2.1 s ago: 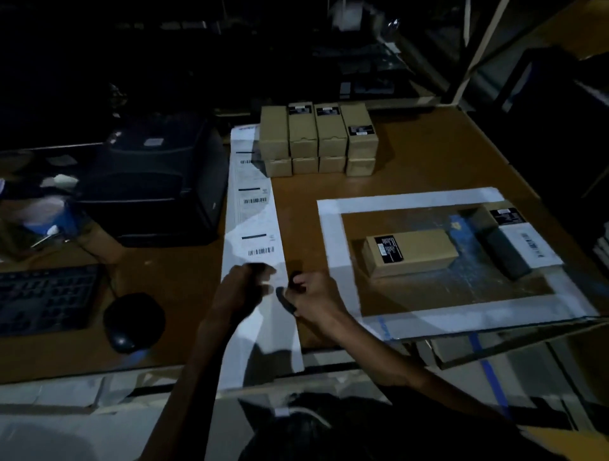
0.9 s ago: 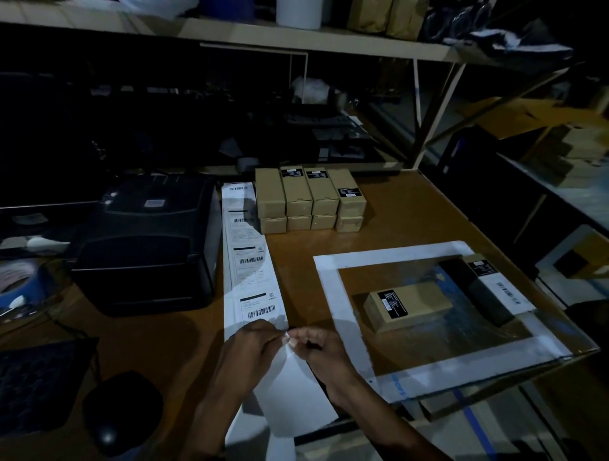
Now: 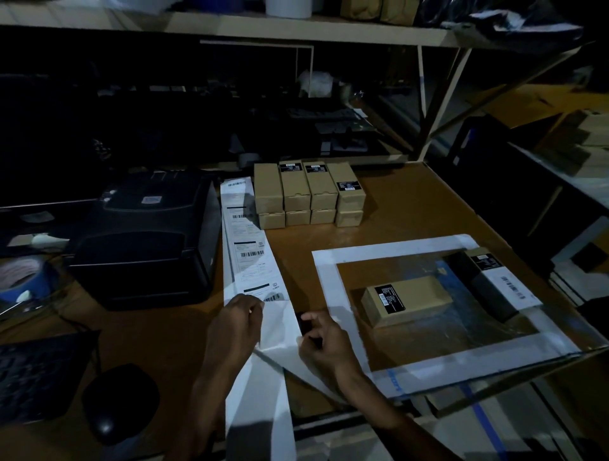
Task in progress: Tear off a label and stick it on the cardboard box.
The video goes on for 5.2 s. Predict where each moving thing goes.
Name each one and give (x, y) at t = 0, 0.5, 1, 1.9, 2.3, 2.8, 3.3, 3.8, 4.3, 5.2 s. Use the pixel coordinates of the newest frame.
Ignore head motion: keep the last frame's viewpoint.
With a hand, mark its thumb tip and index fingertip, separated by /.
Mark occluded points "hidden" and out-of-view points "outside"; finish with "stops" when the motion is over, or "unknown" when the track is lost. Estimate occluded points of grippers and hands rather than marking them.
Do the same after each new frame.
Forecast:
white barcode shipping label: (266, 299) (270, 298) (267, 308) (266, 311) (260, 305) (240, 262) (226, 237) (324, 272) (393, 279) (448, 278)
long white label strip: (254, 285) (254, 282) (253, 287) (254, 292) (260, 310) (258, 307) (252, 319) (278, 271) stops
left hand: (257, 304)/(259, 305) (263, 303)/(260, 298) (272, 346)/(265, 336) (261, 342)/(260, 345) (252, 311)/(251, 307) (212, 262)/(213, 262) (212, 268)/(213, 263) (315, 330)/(317, 311) (388, 277)/(368, 256) (434, 245)/(438, 243)
right hand: (304, 333)/(300, 320) (264, 341)/(270, 326) (271, 350)/(268, 337) (246, 391)/(248, 370) (252, 385)/(250, 368) (258, 361)/(255, 309) (273, 311)/(266, 330) (329, 295)/(324, 292) (409, 303)/(403, 301) (455, 299)/(454, 293)

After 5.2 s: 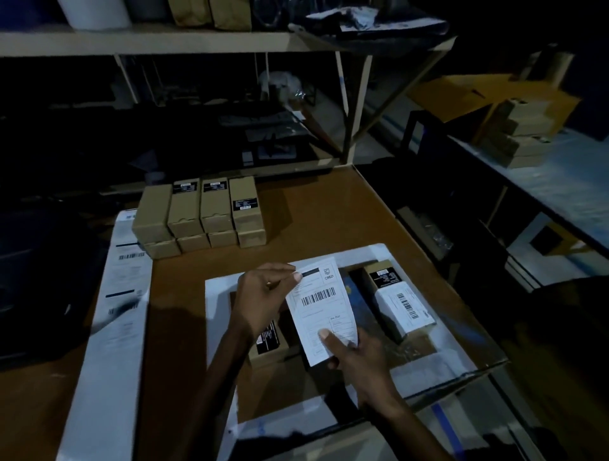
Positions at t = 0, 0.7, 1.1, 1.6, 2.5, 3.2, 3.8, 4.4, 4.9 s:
white barcode shipping label: (321, 308) (302, 326) (308, 328) (309, 331) (309, 334) (307, 337) (299, 334) (298, 321) (296, 320)
small cardboard box with black sticker: (276, 338) (276, 338) (276, 338) (276, 338) (276, 338) (288, 335) (285, 333) (287, 332) (285, 329)
left hand: (298, 275)/(302, 272) (285, 292)/(286, 297) (293, 295)/(291, 298) (293, 299)/(292, 302) (291, 303)/(290, 306) (291, 315)/(276, 309) (278, 315)/(258, 283) stops
right hand: (321, 334)/(325, 326) (300, 350)/(315, 339) (307, 351)/(319, 338) (307, 353)/(320, 339) (307, 355)/(320, 342) (305, 357)/(323, 344) (300, 330)/(314, 298) (269, 348)/(281, 321) (284, 335)/(293, 305)

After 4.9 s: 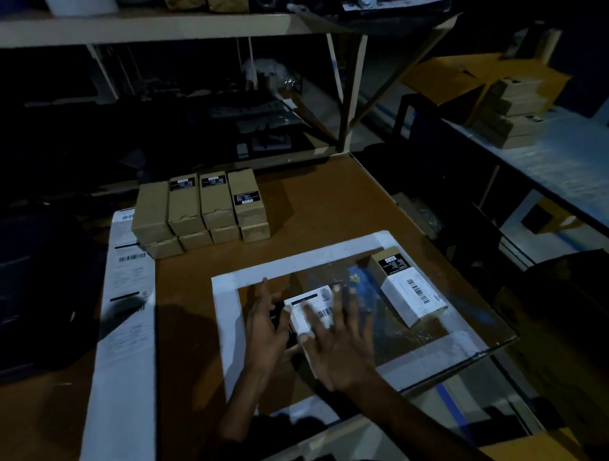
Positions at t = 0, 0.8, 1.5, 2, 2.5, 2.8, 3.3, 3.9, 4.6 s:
white barcode shipping label: (310, 312) (313, 325) (311, 312) (326, 335) (327, 338) (322, 342) (319, 343) (325, 338) (328, 335)
small cardboard box with black sticker: (301, 321) (301, 324) (306, 322) (311, 322) (310, 325) (304, 327) (301, 328) (305, 326) (313, 325)
left hand: (286, 306)/(266, 275) (287, 305)/(265, 275) (288, 305)/(268, 274) (306, 300)/(300, 299) (301, 304)/(300, 305) (303, 298)/(293, 312) (297, 304)/(299, 307) (296, 303)/(291, 323) (296, 313)/(298, 309)
right hand: (301, 328)/(306, 297) (312, 319)/(321, 286) (300, 327)/(303, 294) (318, 303)/(306, 295) (315, 293)/(316, 294) (312, 300)/(311, 301) (301, 303)/(301, 299) (312, 296)/(319, 295) (339, 299)/(326, 288)

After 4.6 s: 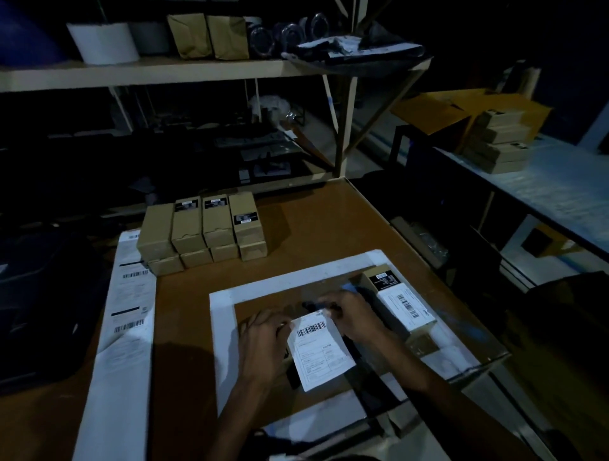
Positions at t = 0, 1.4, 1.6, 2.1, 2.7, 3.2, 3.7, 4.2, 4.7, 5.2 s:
white barcode shipping label: (320, 349) (301, 294) (300, 287) (299, 292) (299, 300) (300, 305) (302, 301) (294, 299) stops
small cardboard box with black sticker: (304, 338) (293, 311) (294, 303) (293, 307) (294, 309) (293, 312) (293, 309) (287, 305) stops
left hand: (289, 326)/(290, 322) (277, 280)/(284, 298) (272, 278)/(283, 291) (294, 329)/(292, 288) (290, 326)/(295, 287) (291, 325)/(292, 296) (284, 329)/(284, 324) (292, 326)/(282, 289) (294, 318)/(272, 276) (292, 324)/(276, 281)
right hand: (330, 314)/(318, 303) (324, 296)/(309, 291) (320, 290)/(311, 291) (313, 312)/(305, 292) (318, 313)/(302, 288) (317, 313)/(306, 293) (315, 316)/(326, 312) (274, 316)/(290, 283) (278, 316)/(289, 282) (270, 326)/(279, 289)

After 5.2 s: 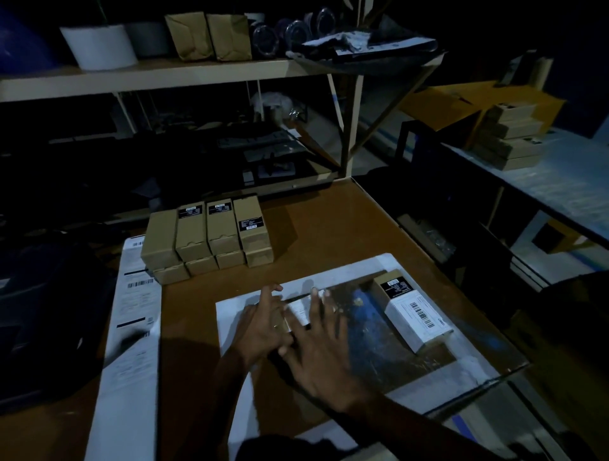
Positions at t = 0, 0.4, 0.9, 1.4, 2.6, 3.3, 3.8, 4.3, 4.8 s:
white barcode shipping label: (301, 310) (308, 309) (309, 307) (308, 307) (305, 308) (319, 343) (357, 328) (388, 330) (387, 328)
small cardboard box with black sticker: (295, 317) (300, 315) (301, 313) (300, 314) (297, 313) (309, 340) (342, 322) (373, 319) (370, 315)
left hand: (301, 336)/(284, 290) (314, 336)/(295, 293) (307, 318)/(294, 299) (302, 324)/(293, 299) (302, 334)/(272, 290) (299, 353)/(291, 313) (328, 342)/(304, 290) (353, 335)/(339, 281) (359, 331)/(344, 294)
right hand: (279, 340)/(288, 300) (320, 317)/(353, 284) (318, 318)/(322, 304) (324, 319)/(326, 311) (307, 312)/(309, 284) (338, 358)/(342, 321) (364, 361)/(383, 337) (383, 361)/(404, 346) (384, 365)/(400, 344)

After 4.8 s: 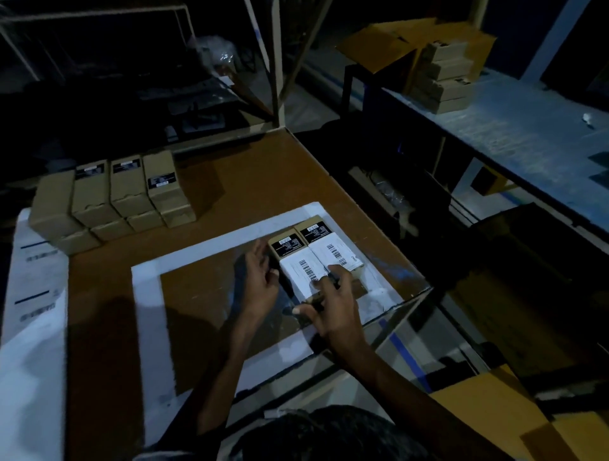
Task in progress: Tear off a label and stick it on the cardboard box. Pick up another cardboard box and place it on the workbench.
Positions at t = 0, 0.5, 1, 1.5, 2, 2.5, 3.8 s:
small cardboard box with black sticker: (300, 263) (300, 259) (310, 251) stops
small cardboard box with black sticker: (164, 181) (164, 181) (164, 181) (164, 181) (163, 179) (170, 224) (191, 327)
left hand: (277, 277)/(261, 244) (256, 293)/(260, 279) (166, 285)/(170, 276) (153, 200)/(124, 171) (167, 200)/(129, 169) (136, 253)/(103, 236) (99, 372)/(92, 369)
right hand: (297, 306)/(313, 285) (286, 286)/(301, 277) (201, 299)/(204, 292) (180, 177)/(181, 177) (157, 152)/(162, 161) (196, 195)/(206, 199) (180, 350)/(176, 318)

